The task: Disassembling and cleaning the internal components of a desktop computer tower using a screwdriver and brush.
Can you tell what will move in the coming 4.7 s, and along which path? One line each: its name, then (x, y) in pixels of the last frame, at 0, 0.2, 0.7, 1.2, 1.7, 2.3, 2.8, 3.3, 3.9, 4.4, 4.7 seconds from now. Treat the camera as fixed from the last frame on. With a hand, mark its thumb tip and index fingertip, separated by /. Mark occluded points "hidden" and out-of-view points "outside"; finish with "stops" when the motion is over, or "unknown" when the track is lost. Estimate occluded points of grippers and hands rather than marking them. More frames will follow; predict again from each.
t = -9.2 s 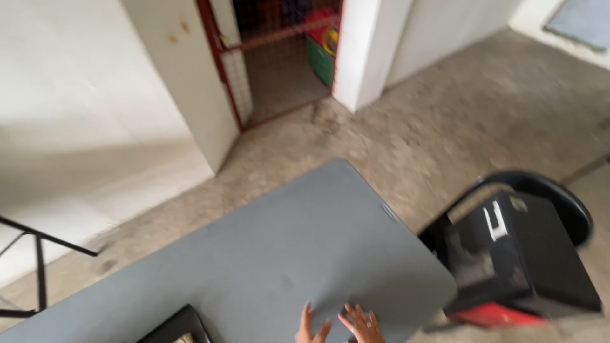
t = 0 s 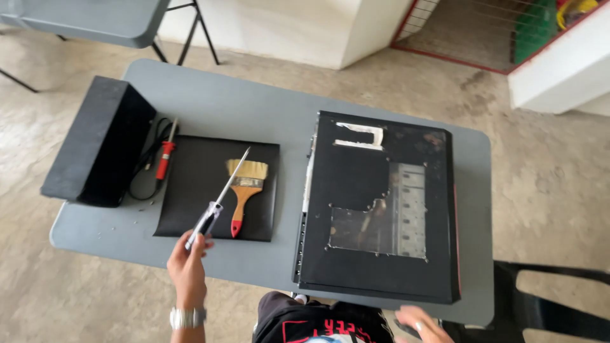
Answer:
clear-handled screwdriver: (216, 204) (298, 229) (485, 276) (504, 270) (446, 216) (246, 176) (252, 150) (253, 152) (249, 138) (250, 122) (252, 120)
left hand: (201, 236)/(201, 231) (268, 260)/(266, 245) (327, 246)/(302, 217) (329, 227)/(304, 212) (322, 229)/(303, 213) (190, 180)/(201, 170) (214, 161)/(214, 150) (216, 163)/(218, 156) (203, 135)/(215, 135) (207, 108)/(216, 110) (211, 110)/(214, 104)
right hand: (391, 332)/(391, 300) (356, 302)/(369, 280) (462, 271)/(463, 265) (503, 265)/(488, 259) (433, 207)/(421, 206) (260, 176)/(255, 170) (258, 147)/(260, 150) (258, 148)/(259, 148) (262, 137)/(260, 134) (265, 128)/(261, 119) (265, 124)/(266, 122)

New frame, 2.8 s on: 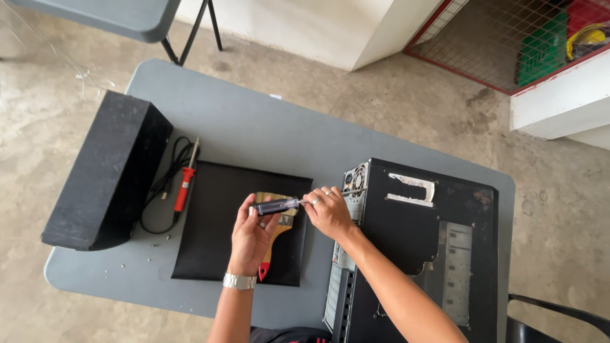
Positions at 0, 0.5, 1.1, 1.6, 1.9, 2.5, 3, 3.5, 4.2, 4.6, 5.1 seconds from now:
clear-handled screwdriver: (297, 202) (297, 202) (295, 188) (296, 169) (297, 165) (295, 172) (296, 171) (296, 178) stops
left hand: (253, 211)/(252, 197) (253, 212)/(253, 200) (244, 183)/(253, 178) (249, 150)/(255, 149) (252, 150)/(252, 140) (250, 162)/(251, 155) (249, 151)/(255, 156) (248, 157)/(261, 182) (255, 164)/(242, 146) (261, 162)/(244, 150) (255, 160)/(252, 146)
right hand: (304, 199)/(307, 204) (304, 199)/(305, 200) (310, 188)/(309, 186) (315, 179)/(312, 170) (314, 173)/(315, 172) (310, 176)/(316, 175) (311, 174)/(317, 174) (307, 181)/(319, 179) (316, 177)/(321, 180) (317, 178)/(321, 178) (360, 196)/(383, 156)

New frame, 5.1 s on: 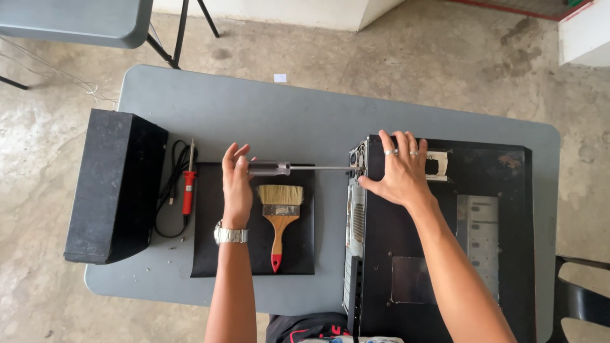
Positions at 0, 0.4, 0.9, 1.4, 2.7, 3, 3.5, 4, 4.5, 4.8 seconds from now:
clear-handled screwdriver: (290, 169) (290, 164) (290, 169) (289, 165) (287, 173) (287, 175) (295, 226) (321, 260) (339, 262) (339, 262)
left hand: (241, 159)/(238, 144) (248, 159)/(239, 148) (239, 150)/(248, 159) (245, 159)/(243, 145) (238, 152)/(255, 176) (244, 158)/(252, 166) (274, 229)/(272, 236) (320, 259)/(305, 272) (341, 208)/(340, 199) (336, 203)/(331, 192)

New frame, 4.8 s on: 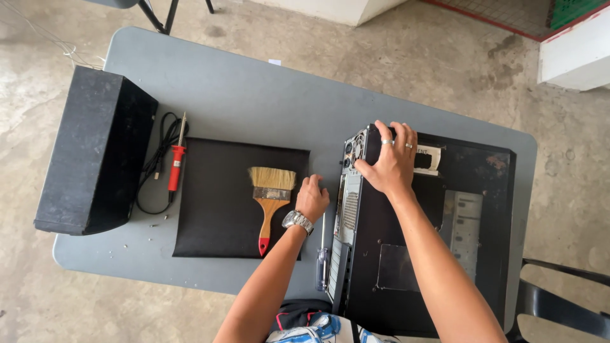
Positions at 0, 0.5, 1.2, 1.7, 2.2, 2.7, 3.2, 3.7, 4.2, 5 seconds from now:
black side panel with clear window: (434, 232) (434, 232) (434, 232) (434, 232) (436, 246) (456, 257) outside outside (534, 336) outside
left hand: (325, 191)/(321, 180) (321, 192)/(318, 187) (237, 163)/(236, 155) (263, 199)/(259, 194) (377, 261)/(351, 242) (409, 253)/(398, 258) outside (525, 313)/(518, 285) (516, 316)/(518, 293) (559, 341)/(551, 326)
right hand: (360, 164)/(378, 124) (361, 164)/(378, 124) (359, 162)/(377, 123) (361, 164)/(379, 125) (500, 263)/(514, 238) (535, 303)/(512, 280) outside outside (517, 337)/(516, 332) outside

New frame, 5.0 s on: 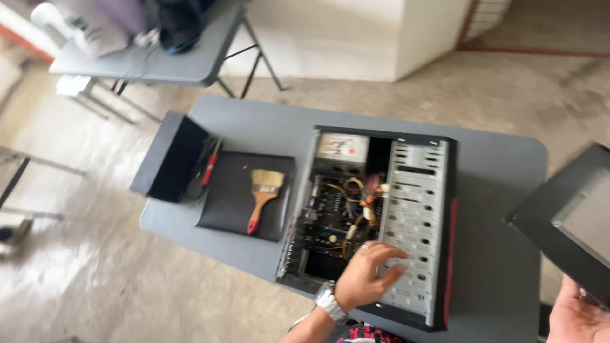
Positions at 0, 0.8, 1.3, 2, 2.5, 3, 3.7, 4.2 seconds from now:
black side panel with clear window: (577, 219) (379, 184) (356, 180) (386, 188) (420, 227) (474, 274) (468, 270) (469, 271)
wooden paintbrush with red tip: (263, 196) (261, 193) (261, 182) (545, 341) (539, 334) (500, 178) (468, 286) (438, 207)
left hand: (406, 267)/(406, 257) (266, 210)/(249, 204) (255, 204)/(251, 199) (337, 188)/(310, 166) (370, 226)/(362, 200) (413, 243)/(412, 252) (396, 236)/(406, 243) (422, 262)/(418, 257)
right hand: outside (359, 250)/(358, 254) (321, 266)/(337, 237) (549, 333)/(561, 328) (566, 320)/(538, 314) (508, 170)/(499, 158) (467, 273)/(450, 270) (429, 212)/(435, 205)

